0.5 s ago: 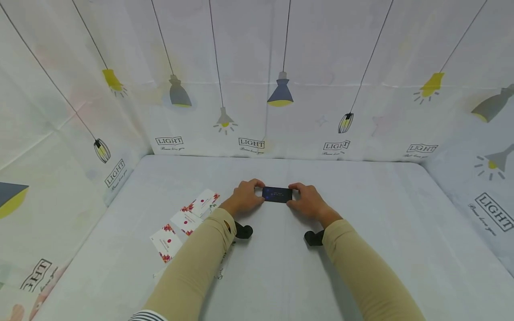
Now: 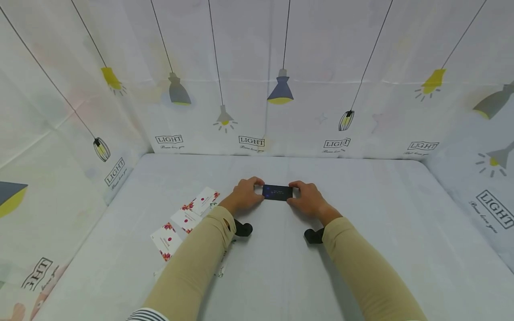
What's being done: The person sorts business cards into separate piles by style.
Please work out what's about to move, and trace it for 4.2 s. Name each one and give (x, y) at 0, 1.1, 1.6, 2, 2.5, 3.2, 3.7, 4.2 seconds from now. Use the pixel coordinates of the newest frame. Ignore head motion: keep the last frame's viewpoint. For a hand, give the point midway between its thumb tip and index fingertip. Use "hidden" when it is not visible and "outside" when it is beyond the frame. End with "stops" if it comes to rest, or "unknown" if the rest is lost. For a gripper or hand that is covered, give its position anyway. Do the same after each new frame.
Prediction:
left hand: (270, 189) (256, 196) (235, 203) (228, 209) stops
right hand: (295, 191) (285, 193) (265, 207) (257, 212) (253, 215) stops

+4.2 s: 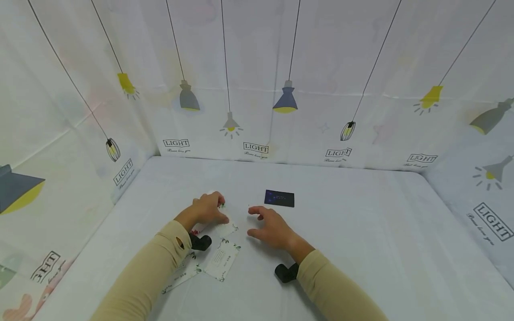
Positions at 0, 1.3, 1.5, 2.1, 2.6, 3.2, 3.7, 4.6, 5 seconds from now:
white card with green leaves: (229, 221) (246, 217) (248, 217) (257, 216) (271, 213) (290, 206) (300, 202) (308, 199) (311, 200)
left hand: (233, 211) (247, 216) (248, 216) (255, 215) (267, 210) (284, 204) (293, 199) (301, 198) (304, 199)
right hand: (254, 219) (260, 217) (263, 216) (272, 214) (287, 212) (305, 208) (317, 203) (325, 199) (328, 200)

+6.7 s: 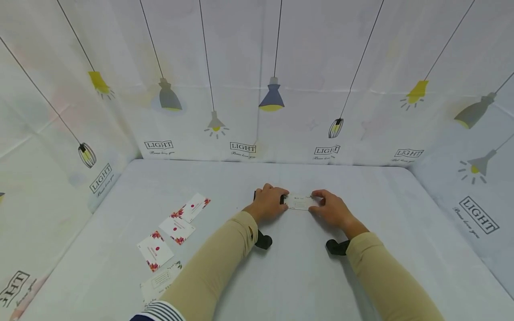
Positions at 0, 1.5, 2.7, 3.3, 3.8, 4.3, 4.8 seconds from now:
white card with green leaves: (209, 274) (209, 274) (209, 274) (200, 271) (208, 265) (219, 257) (224, 253)
left hand: (295, 199) (252, 218) (224, 245) (222, 242) (219, 242) stops
right hand: (316, 199) (285, 210) (220, 256) (214, 260) (222, 254) (240, 243) (248, 235)

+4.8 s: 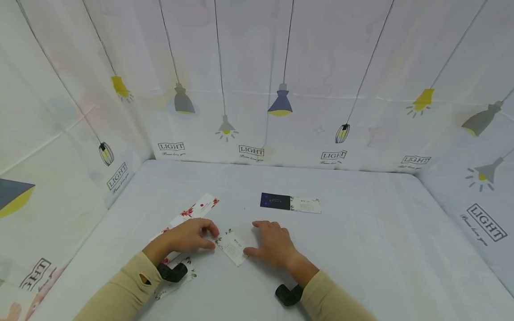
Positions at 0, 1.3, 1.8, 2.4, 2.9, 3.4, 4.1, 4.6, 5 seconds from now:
white card with green leaves: (234, 248) (238, 241) (238, 242) (240, 239) (246, 233) (263, 224) (279, 215) (291, 208) (298, 205)
left hand: (225, 240) (235, 236) (235, 236) (240, 236) (245, 231) (259, 223) (275, 212) (285, 205) (291, 201)
right hand: (255, 235) (254, 241) (253, 239) (255, 236) (262, 231) (278, 226) (298, 215) (309, 209) (317, 205)

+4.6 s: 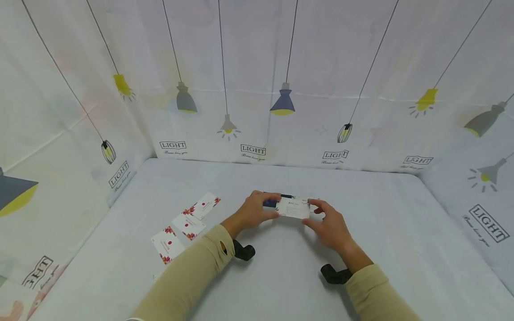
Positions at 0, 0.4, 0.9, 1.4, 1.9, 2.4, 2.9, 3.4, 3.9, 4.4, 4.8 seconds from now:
white card with green leaves: (293, 208) (300, 204) (305, 202) stops
left hand: (287, 205) (293, 201) (297, 200) (302, 201) (302, 202) (302, 202) (301, 201) (302, 201) (300, 201) (285, 200) (268, 205)
right hand: (311, 209) (319, 205) (323, 202) stops

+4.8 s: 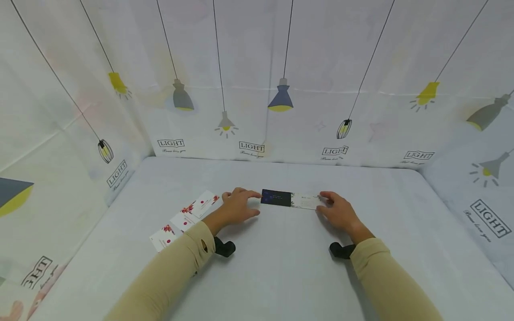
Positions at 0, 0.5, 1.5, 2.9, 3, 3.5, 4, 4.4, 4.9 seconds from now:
white card with green leaves: hidden hidden (176, 274) (210, 263) (211, 263) (214, 260) (220, 249) (223, 246) (228, 242)
left hand: (267, 203) (243, 210) (200, 239) (233, 239) (235, 239) (232, 239) stops
right hand: (324, 199) (312, 201) (248, 222) (234, 242) (234, 243) (230, 250) (234, 245) (239, 239) (244, 234)

